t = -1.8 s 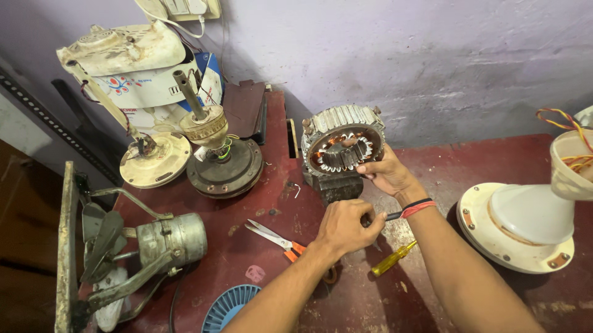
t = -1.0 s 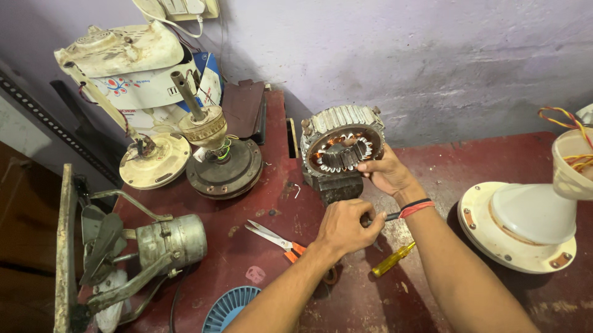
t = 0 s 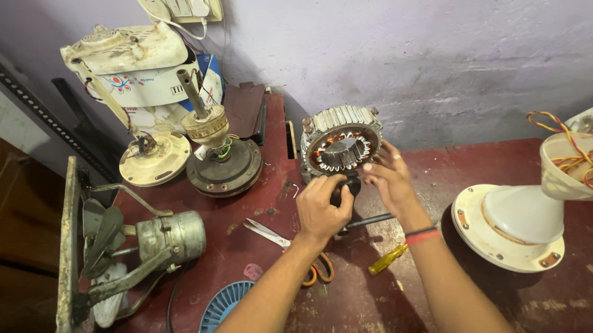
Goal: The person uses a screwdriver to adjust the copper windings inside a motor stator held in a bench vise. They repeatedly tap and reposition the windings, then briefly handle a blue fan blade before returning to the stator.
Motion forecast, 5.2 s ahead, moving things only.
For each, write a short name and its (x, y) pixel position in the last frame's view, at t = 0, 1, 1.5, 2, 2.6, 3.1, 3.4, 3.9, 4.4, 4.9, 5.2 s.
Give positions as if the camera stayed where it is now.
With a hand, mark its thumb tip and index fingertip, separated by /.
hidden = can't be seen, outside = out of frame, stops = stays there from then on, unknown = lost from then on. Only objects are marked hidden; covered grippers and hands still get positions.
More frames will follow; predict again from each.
left hand: (346, 187)/(344, 179) (349, 202)/(364, 174) (349, 206)/(362, 180) (340, 188)/(337, 177) (354, 190)/(345, 182) (346, 179)/(343, 178) (343, 176)/(333, 169) (338, 180)/(337, 167) (342, 185)/(338, 158) (345, 174)/(334, 159) (343, 180)/(336, 158)
right hand: (368, 167)/(375, 143) (378, 254)/(381, 241) (386, 226)/(383, 215) (373, 155)/(375, 149) (358, 150)/(362, 144) (358, 176)/(357, 167) (359, 166)/(363, 161) (357, 159)/(362, 166) (358, 167)/(364, 166) (358, 169)/(362, 170) (349, 160)/(352, 160)

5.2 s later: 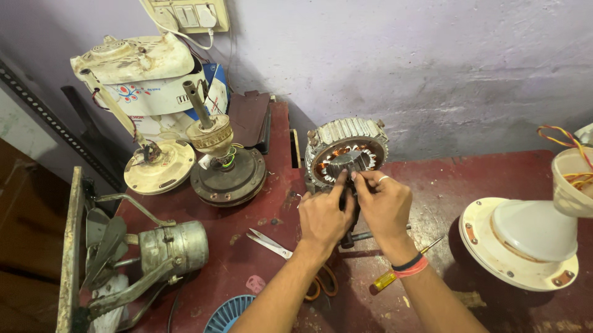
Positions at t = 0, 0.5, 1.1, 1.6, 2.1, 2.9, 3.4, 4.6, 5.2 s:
left hand: (351, 193)/(344, 170) (359, 188)/(345, 168) (356, 185)/(346, 172) (356, 182)/(345, 171) (354, 184)/(345, 170) (359, 186)/(347, 171) (355, 183)/(348, 172) (370, 194)/(357, 164) (371, 198)/(361, 172)
right hand: (357, 174)/(360, 173) (373, 192)/(376, 190) (359, 171)/(363, 175) (370, 172)/(372, 178) (362, 176)/(367, 181) (361, 176)/(364, 182) (365, 180)/(367, 185) (365, 183)/(366, 187) (368, 181)/(371, 184)

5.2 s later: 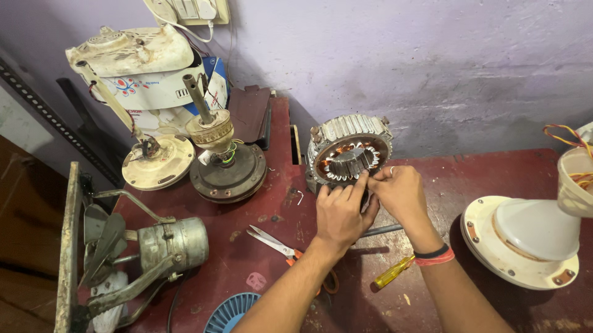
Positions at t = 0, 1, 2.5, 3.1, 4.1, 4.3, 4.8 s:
left hand: (375, 196)/(366, 170) (375, 195)/(369, 192) (376, 199)/(374, 189) (375, 198)/(372, 190) (374, 201)/(376, 188) (372, 207)/(377, 194) (375, 214)/(377, 211)
right hand: (371, 179)/(374, 182) (389, 121)/(387, 131) (366, 133)/(365, 139) (391, 156)/(363, 143) (360, 174)/(359, 152) stops

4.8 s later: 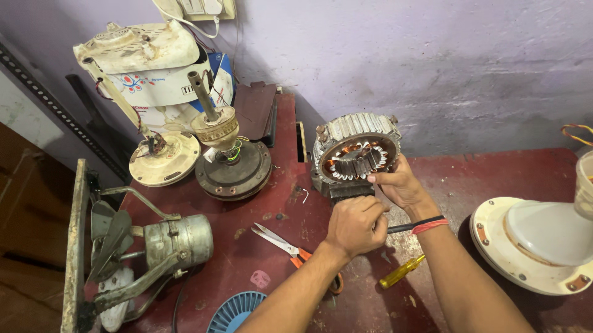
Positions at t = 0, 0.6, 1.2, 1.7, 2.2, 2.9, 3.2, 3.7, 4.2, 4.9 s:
left hand: (382, 215)/(385, 212) (383, 214)/(384, 210) (373, 215)/(384, 201) (354, 201)/(362, 189) (363, 188)/(358, 182) (363, 188)/(366, 175) (370, 183)/(362, 175) (367, 181)/(361, 174) (366, 180)/(358, 167) (366, 175)/(357, 163)
right hand: (370, 178)/(368, 149) (367, 181)/(366, 151) (364, 180)/(362, 154) (391, 200)/(404, 159) (412, 256)/(425, 227) (399, 232)/(400, 228) (403, 233)/(404, 227) (403, 237)/(405, 232) (416, 156)/(396, 122) (366, 134)/(348, 127)

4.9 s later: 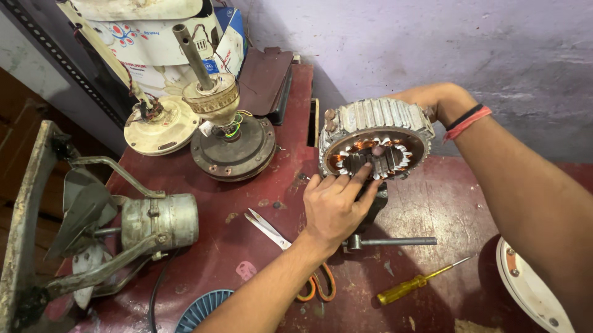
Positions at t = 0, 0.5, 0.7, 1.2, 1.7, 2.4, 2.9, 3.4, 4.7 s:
left hand: (376, 181)/(367, 165) (377, 184)/(368, 166) (377, 184)/(367, 167) (377, 184)/(367, 166) (375, 186)/(367, 168) (377, 185)/(366, 168) (378, 186)/(367, 170) (378, 187)/(366, 170) (402, 209)/(381, 196)
right hand: (387, 126)/(367, 115) (385, 117)/(375, 113) (388, 110)/(379, 111) (420, 166)/(390, 134) (380, 182)/(385, 147) (391, 205)/(397, 202) (392, 193)/(395, 190) (393, 196)/(405, 188) (380, 185)/(382, 148)

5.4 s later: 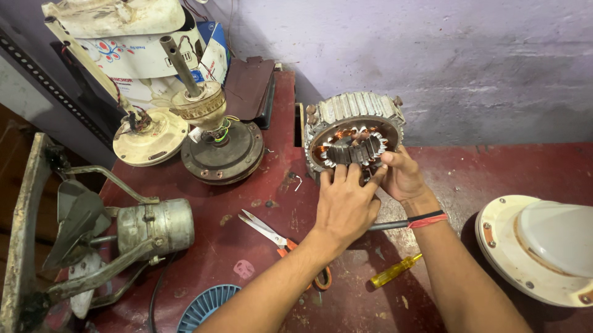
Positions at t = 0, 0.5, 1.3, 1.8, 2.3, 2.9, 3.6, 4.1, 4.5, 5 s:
blue plastic wire spool: (208, 308) (208, 308) (208, 308) (208, 308) (208, 308) (208, 308) outside (286, 291) (279, 279) (277, 279)
left hand: (373, 198)/(382, 168) (377, 203)/(385, 195) (390, 236)/(402, 231) (414, 295)/(414, 288) (282, 250)/(282, 236) (269, 289)/(249, 236) outside/(257, 289) outside/(276, 232) (276, 321)/(273, 226) (269, 291)/(273, 217)
right hand: (385, 157)/(364, 137) (369, 166)/(360, 137) (364, 170)/(361, 137) (363, 171)/(357, 135) (384, 168)/(383, 128) (376, 307)/(376, 300) outside/(307, 316) (324, 324)/(322, 266) (323, 314)/(323, 302) (328, 324)/(316, 318)

